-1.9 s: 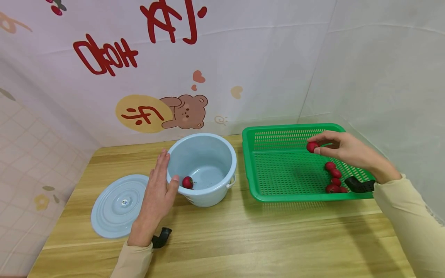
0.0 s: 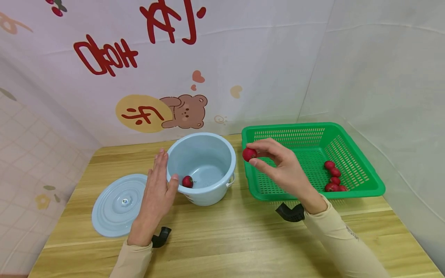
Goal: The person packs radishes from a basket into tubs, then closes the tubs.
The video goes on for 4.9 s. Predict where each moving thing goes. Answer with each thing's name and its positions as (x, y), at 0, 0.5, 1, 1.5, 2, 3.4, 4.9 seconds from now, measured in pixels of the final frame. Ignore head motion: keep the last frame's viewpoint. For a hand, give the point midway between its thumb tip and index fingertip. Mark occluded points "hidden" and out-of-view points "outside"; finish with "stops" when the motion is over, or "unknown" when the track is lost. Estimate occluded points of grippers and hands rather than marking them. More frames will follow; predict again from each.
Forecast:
small red radish: (250, 154) (229, 157) (215, 164) (211, 164) (212, 175) stops
right hand: (250, 157) (229, 159) (213, 164) (209, 164) (214, 165) (316, 157) (322, 162)

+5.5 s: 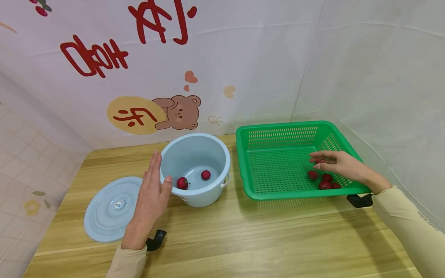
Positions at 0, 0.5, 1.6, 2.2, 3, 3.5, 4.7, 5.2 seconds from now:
small red radish: (313, 175) (304, 172) (310, 177) (311, 172) (313, 164) (301, 162) (242, 156) (219, 159)
right hand: (315, 161) (311, 167) (308, 178) (311, 173) (315, 165) (304, 162) (243, 158) (218, 160)

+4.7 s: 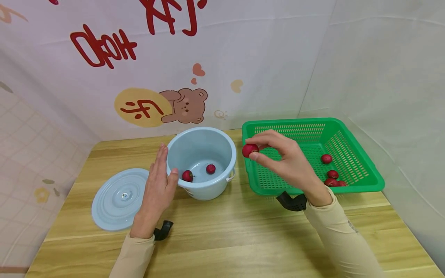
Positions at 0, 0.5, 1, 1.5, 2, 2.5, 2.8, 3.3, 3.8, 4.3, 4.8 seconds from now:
small red radish: (250, 151) (226, 153) (214, 159) (213, 175) hidden hidden hidden hidden hidden hidden hidden
right hand: (251, 153) (226, 155) (211, 162) (209, 165) (231, 166) (276, 164) (298, 165) (323, 164) (331, 170) (327, 176) (323, 178)

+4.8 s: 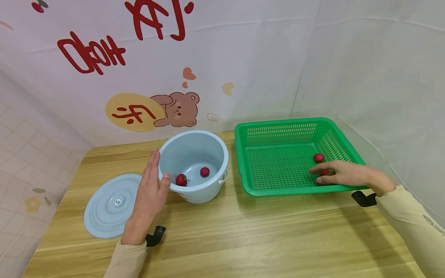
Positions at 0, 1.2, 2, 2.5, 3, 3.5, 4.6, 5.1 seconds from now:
small red radish: (321, 181) (313, 179) (315, 177) (318, 169) (316, 165) (307, 161) (263, 155) (235, 155)
right hand: (316, 177) (313, 176) (314, 179) (318, 171) (318, 165) (311, 161) (267, 158) (237, 158)

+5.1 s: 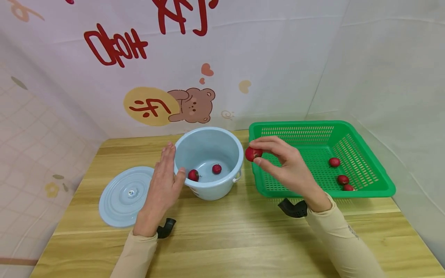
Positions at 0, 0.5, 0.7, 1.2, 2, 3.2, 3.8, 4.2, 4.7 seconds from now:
small red radish: (253, 154) (231, 156) (224, 157) (216, 162) (195, 179) stops
right hand: (255, 157) (231, 159) (223, 160) (215, 165) (228, 166) (323, 161) (337, 166) (333, 170) (329, 173)

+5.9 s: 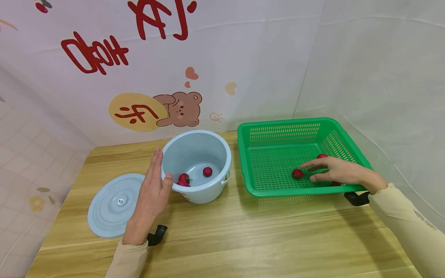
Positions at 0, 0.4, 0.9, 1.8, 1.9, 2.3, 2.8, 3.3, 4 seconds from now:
small red radish: (298, 174) (296, 174) (296, 174) (298, 173) (299, 174) (298, 170) (301, 166) (293, 161) (271, 157)
right hand: (308, 174) (309, 165) (296, 169) (295, 177) (296, 178) (297, 173) (301, 167) (294, 162) (273, 157)

